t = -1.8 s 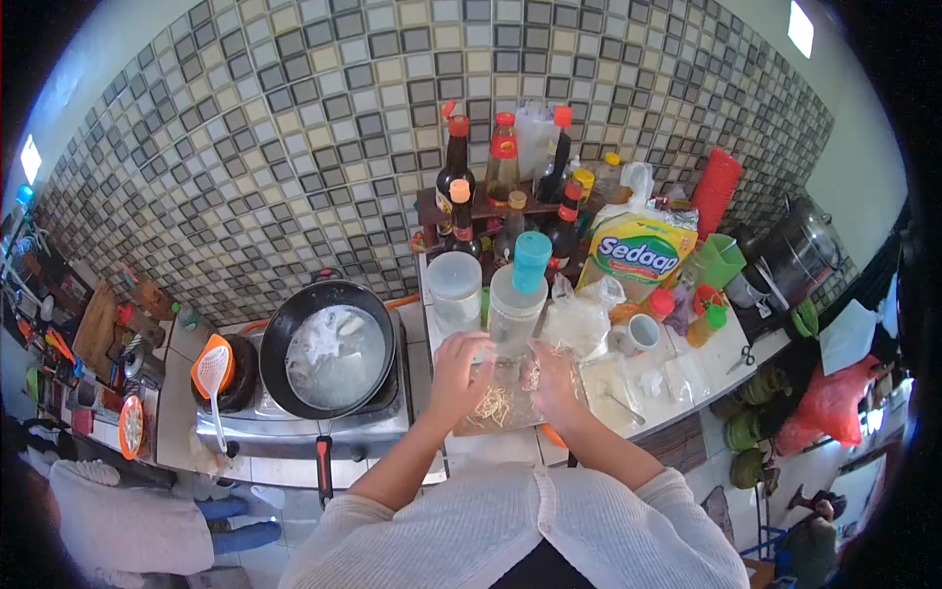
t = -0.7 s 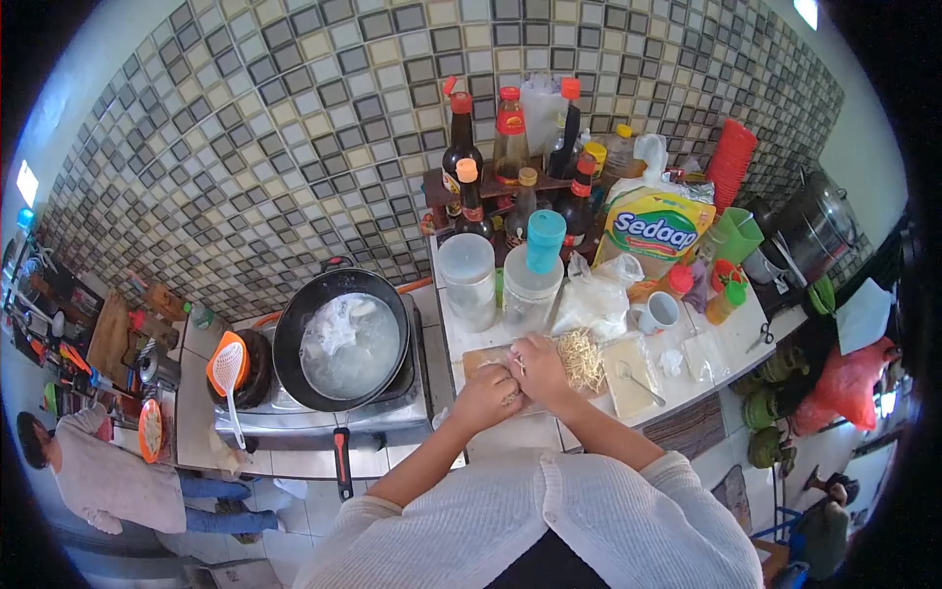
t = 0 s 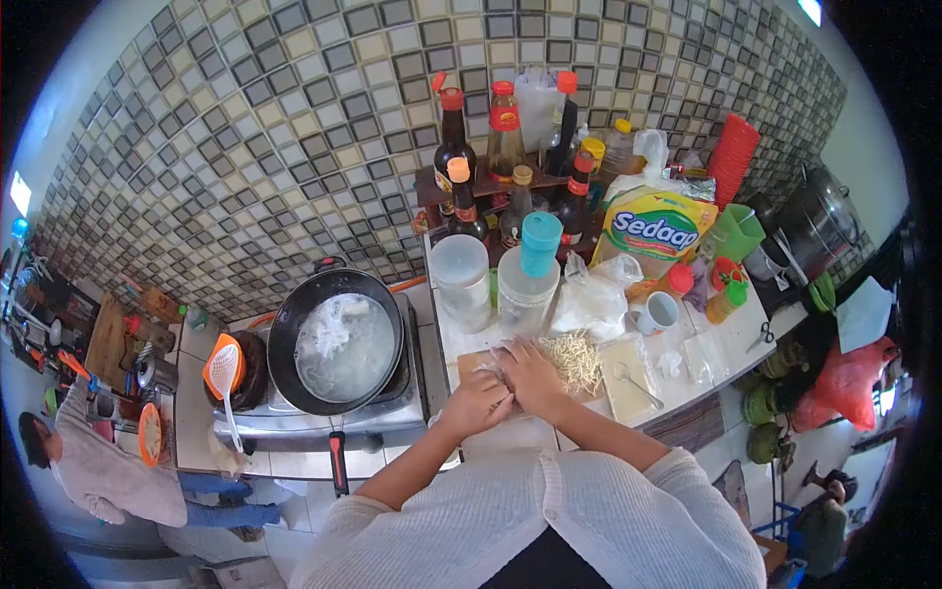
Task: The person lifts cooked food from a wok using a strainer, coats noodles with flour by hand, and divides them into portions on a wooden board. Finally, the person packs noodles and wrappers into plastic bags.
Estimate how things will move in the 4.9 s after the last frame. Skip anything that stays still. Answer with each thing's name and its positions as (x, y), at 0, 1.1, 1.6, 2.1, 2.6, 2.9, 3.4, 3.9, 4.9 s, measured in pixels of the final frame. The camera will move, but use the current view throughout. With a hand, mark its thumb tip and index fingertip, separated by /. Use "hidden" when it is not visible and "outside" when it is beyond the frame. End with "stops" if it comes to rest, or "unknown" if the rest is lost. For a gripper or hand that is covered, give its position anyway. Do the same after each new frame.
left hand: (509, 403)/(504, 397) (511, 404)/(501, 397) (511, 396)/(499, 395) (507, 395)/(498, 393) (511, 396)/(505, 381) (479, 400)/(480, 392) (433, 383)/(441, 408) (552, 444)/(549, 436) (560, 441)/(557, 434)
right hand: (506, 370)/(502, 348) (553, 377)/(553, 356) (560, 373)/(564, 363) (557, 367)/(562, 357) (587, 345)/(588, 335) (614, 386)/(615, 380) (673, 374)/(646, 366) (650, 408)/(657, 396) (718, 358)/(717, 356)

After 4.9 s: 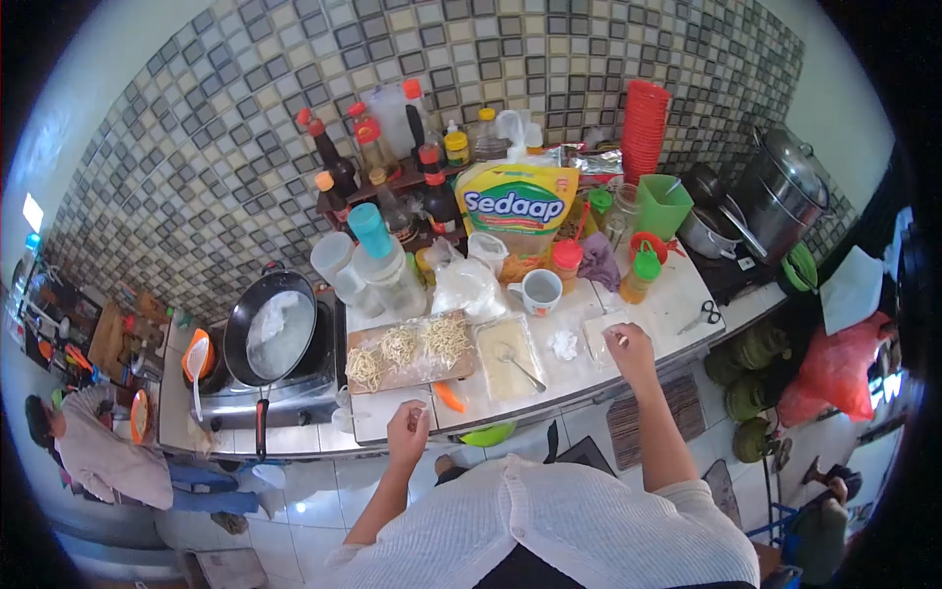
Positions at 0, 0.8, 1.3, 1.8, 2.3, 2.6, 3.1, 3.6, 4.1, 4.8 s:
left hand: (425, 413)/(422, 406) (365, 420)/(371, 420) (273, 407)/(286, 407) (213, 369)/(221, 371) (192, 446)/(202, 460) (255, 504)/(254, 508) (212, 430)/(212, 425) (188, 455)/(189, 451) (188, 444)/(192, 438) (184, 439)/(186, 431)
right hand: (608, 335)/(610, 334) (573, 372)/(570, 366) (534, 362)/(532, 358) (415, 429)/(418, 424) (335, 531)/(341, 526) (319, 586)/(324, 584) (269, 572)/(275, 571) (213, 521)/(217, 520) (205, 526)/(208, 525) (208, 527)/(212, 526)

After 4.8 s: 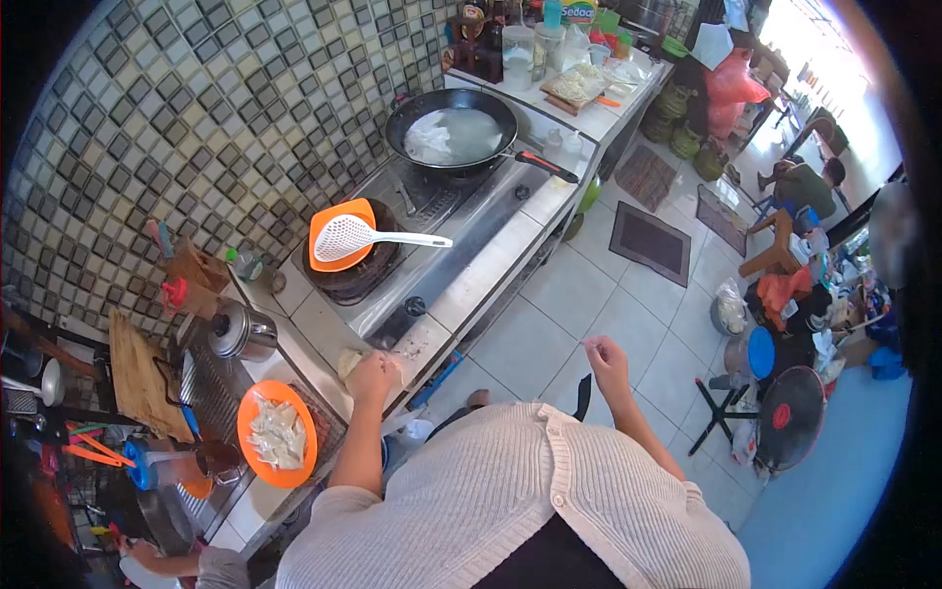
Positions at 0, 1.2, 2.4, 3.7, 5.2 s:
clear plastic bag of noodles and wrappers: (362, 368) (406, 380) (693, 183) (698, 200) (701, 194)
left hand: (390, 364)/(379, 358) (384, 365)/(379, 368) (657, 195)/(656, 206) (709, 201)/(675, 174) (683, 182)/(684, 187)
right hand: (589, 344)/(585, 344) (587, 338)/(582, 340) (721, 161)/(714, 158) (735, 201)/(734, 190) (742, 173)/(739, 171)

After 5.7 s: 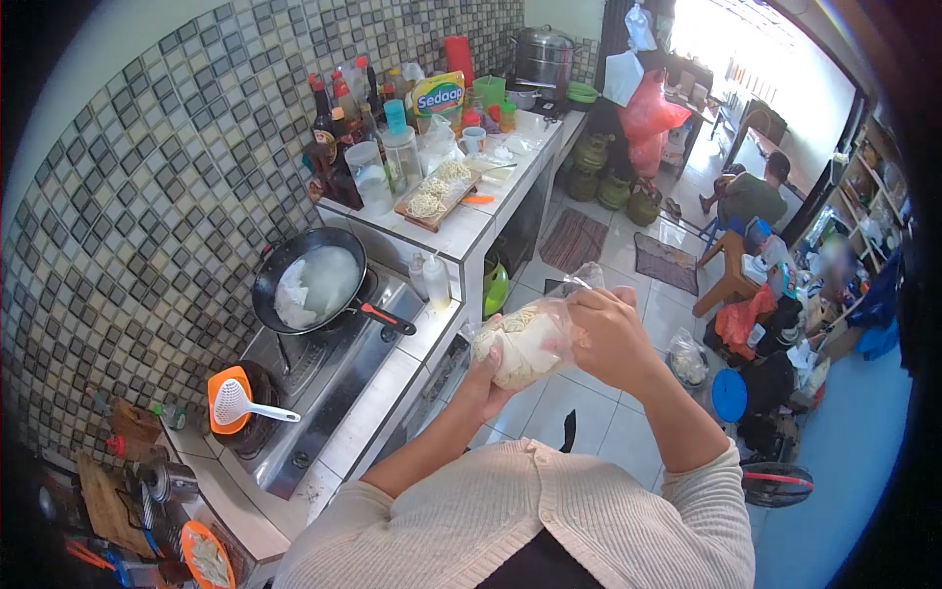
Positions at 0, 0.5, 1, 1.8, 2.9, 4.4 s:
clear plastic bag of noodles and wrappers: (527, 342) (530, 344) (534, 342) (503, 338) (404, 401) (366, 419)
small white dough wrapper: hidden hidden hidden hidden (458, 384) (499, 225)
left hand: (494, 346)/(504, 319) (496, 344)/(507, 325) (497, 341)/(518, 331) unknown
right hand: (561, 341)/(561, 323) (563, 345)/(564, 314) (575, 336)/(559, 310) (539, 310)/(535, 304) (446, 374)/(445, 371) (503, 217)/(503, 221)

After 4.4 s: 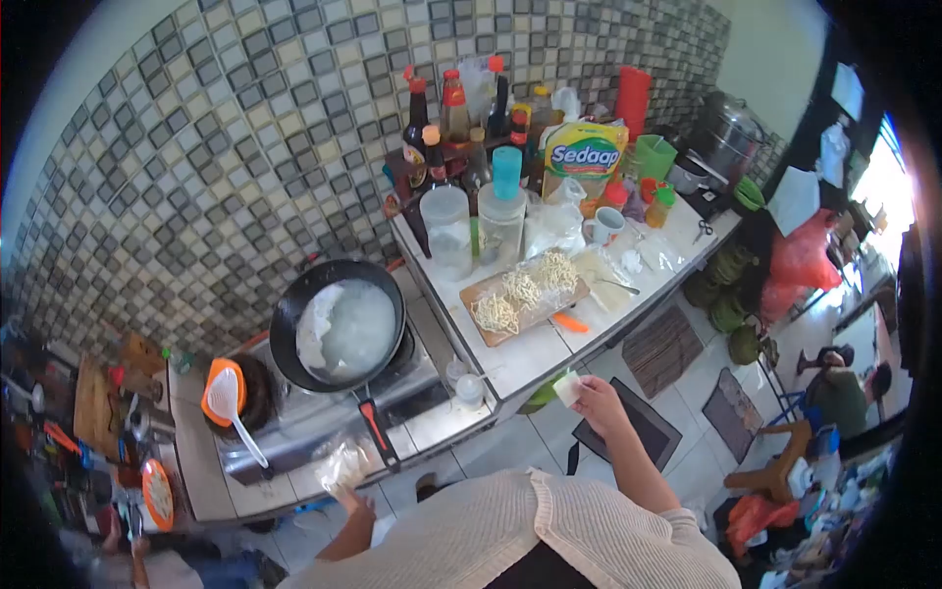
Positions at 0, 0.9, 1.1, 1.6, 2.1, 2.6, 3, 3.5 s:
small white dough wrapper: (567, 389) (618, 387) (622, 394) (617, 411) (583, 482) (566, 515) (564, 518) (572, 511)
left hand: (339, 482)/(343, 487) (399, 411)/(404, 422) (399, 411)/(396, 420) (404, 415)/(394, 426) (408, 417)/(393, 431) (406, 418)/(393, 430) (406, 417)/(394, 430) (391, 410)/(391, 424)
right hand: (576, 383)/(574, 384) (628, 383)/(625, 383) (629, 391)/(628, 390) (624, 407)/(624, 407) (587, 481)/(589, 480) (572, 515)/(573, 514) (570, 517)/(570, 517) (579, 509)/(579, 510)

